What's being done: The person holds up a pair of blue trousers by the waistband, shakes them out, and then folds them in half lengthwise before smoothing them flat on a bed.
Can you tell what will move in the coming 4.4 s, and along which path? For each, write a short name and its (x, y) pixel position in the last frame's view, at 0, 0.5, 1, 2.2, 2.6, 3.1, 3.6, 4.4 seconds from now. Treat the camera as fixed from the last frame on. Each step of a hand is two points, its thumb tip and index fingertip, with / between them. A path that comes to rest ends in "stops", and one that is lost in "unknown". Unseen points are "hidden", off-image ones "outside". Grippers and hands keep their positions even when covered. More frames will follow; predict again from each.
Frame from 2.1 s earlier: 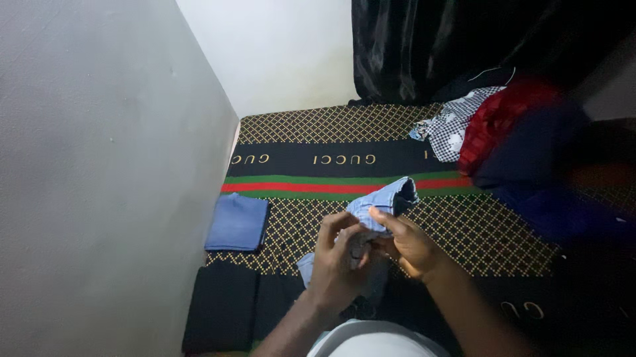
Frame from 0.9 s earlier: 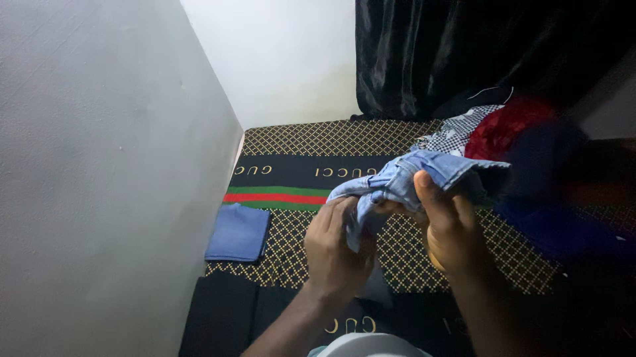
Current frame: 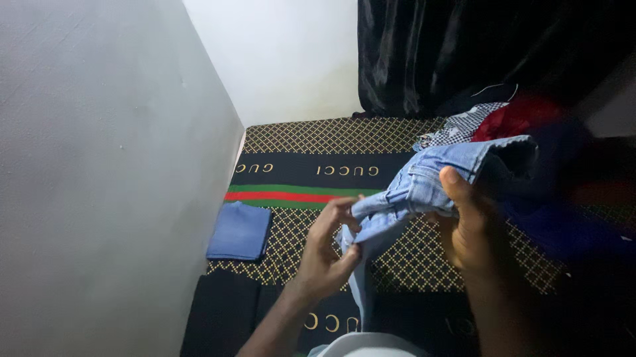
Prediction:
light blue denim trousers: (383, 218) (382, 221) (384, 221) (387, 218) (385, 215) (370, 222) (396, 213) (392, 283)
left hand: (350, 251)/(357, 211) (353, 242)/(342, 226) (358, 247)/(354, 237) (344, 276)/(350, 264) (327, 271)/(331, 260) (318, 276)/(319, 261) (324, 273)/(328, 268) outside/(443, 322)
right hand: (445, 174)/(440, 190) (447, 170)/(432, 185) (438, 176)/(433, 193) (453, 158)/(442, 174) (451, 158)/(443, 177) (428, 164)/(422, 163) (532, 172)/(519, 179) (505, 315)/(484, 302)

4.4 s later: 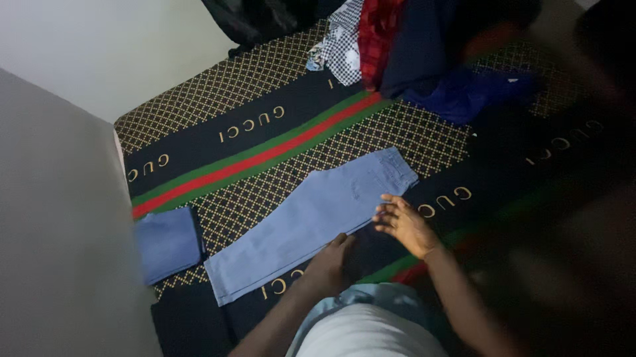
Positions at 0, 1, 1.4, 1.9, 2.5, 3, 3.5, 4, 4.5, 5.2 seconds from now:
left hand: (355, 276)/(353, 238) (242, 256)/(243, 250) (254, 252)/(255, 247) (261, 251)/(264, 248) (257, 250)/(262, 248) (261, 251)/(265, 250) (264, 252)/(267, 251) (263, 260)/(265, 256) (252, 257)/(240, 247) (194, 251)/(170, 245)
right hand: (398, 206)/(383, 200) (320, 174)/(293, 183) (336, 170)/(310, 178) (344, 172)/(321, 179) (340, 175)/(318, 181) (338, 179)/(320, 186) (342, 178)/(324, 185) (342, 186)/(327, 194) (318, 201)/(320, 192) (294, 233)/(288, 204)

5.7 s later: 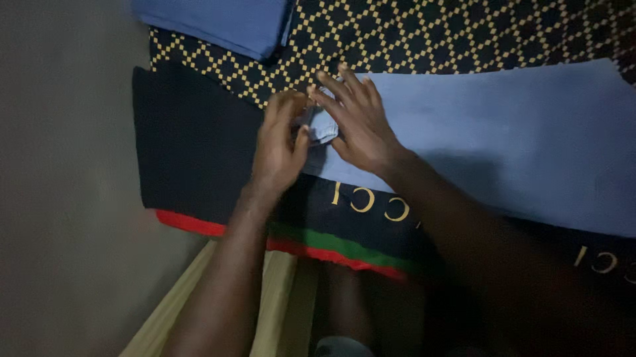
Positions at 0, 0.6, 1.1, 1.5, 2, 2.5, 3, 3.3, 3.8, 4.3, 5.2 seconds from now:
light blue denim trousers: (537, 144) (512, 152) (516, 159) (534, 160) (550, 179) stops
left hand: (314, 125)/(310, 98) (277, 98)/(272, 88) (297, 164)/(290, 146) (282, 158)/(272, 148) (345, 153)/(333, 106) (351, 154)/(327, 105) (374, 159)/(357, 119) (432, 209)/(434, 170) (522, 231)/(521, 185) (590, 200)/(601, 148) (596, 184)/(607, 133)
right hand: (336, 141)/(317, 94) (325, 132)/(323, 122) (315, 124)/(317, 114) (304, 105)/(305, 94) (417, 169)/(445, 127) (356, 173)/(383, 129) (492, 172)/(548, 157) (476, 202)/(514, 166) (540, 225)/(583, 190) (617, 230)/outside outside

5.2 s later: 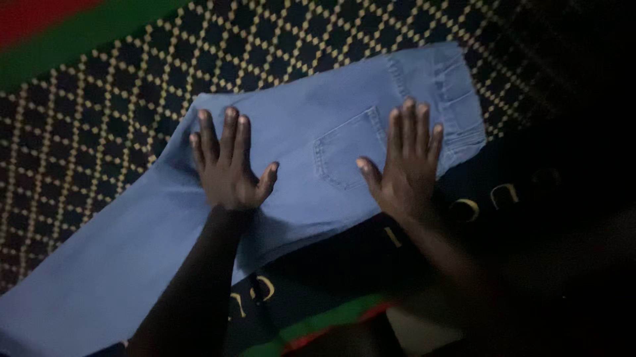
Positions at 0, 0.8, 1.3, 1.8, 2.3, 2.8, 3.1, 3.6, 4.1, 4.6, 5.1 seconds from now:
light blue denim trousers: (214, 198) (214, 198) (235, 183) (242, 195) stops
left hand: (275, 161)/(242, 118) (278, 230)/(253, 196) (232, 266)/(228, 247) (216, 266)/(193, 242) (108, 275)/(54, 247) (54, 292)/outside (59, 294)/outside (55, 298)/outside (57, 297)/outside (53, 293)/outside (58, 291)/outside
right hand: (362, 156)/(403, 108) (326, 182)/(339, 140) (352, 212)/(351, 211) (328, 223)/(328, 201) (260, 179)/(267, 129) (155, 235)/(145, 189) (94, 278)/(83, 237) (114, 238)/(133, 196) (120, 237)/(148, 183) (107, 280)/(87, 235) (130, 285)/(122, 235)

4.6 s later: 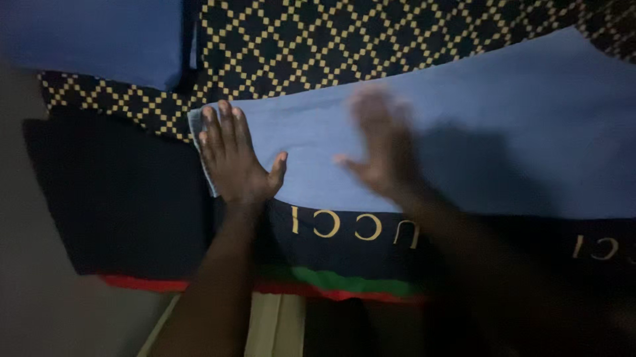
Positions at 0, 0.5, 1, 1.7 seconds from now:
left hand: (282, 150)/(234, 111) (282, 151)/(232, 112) (352, 161)/(318, 121) (478, 210)/(471, 159)
right hand: (339, 159)/(357, 105) (344, 174)/(368, 122) (449, 164)/(488, 126) (579, 160)/(632, 125)

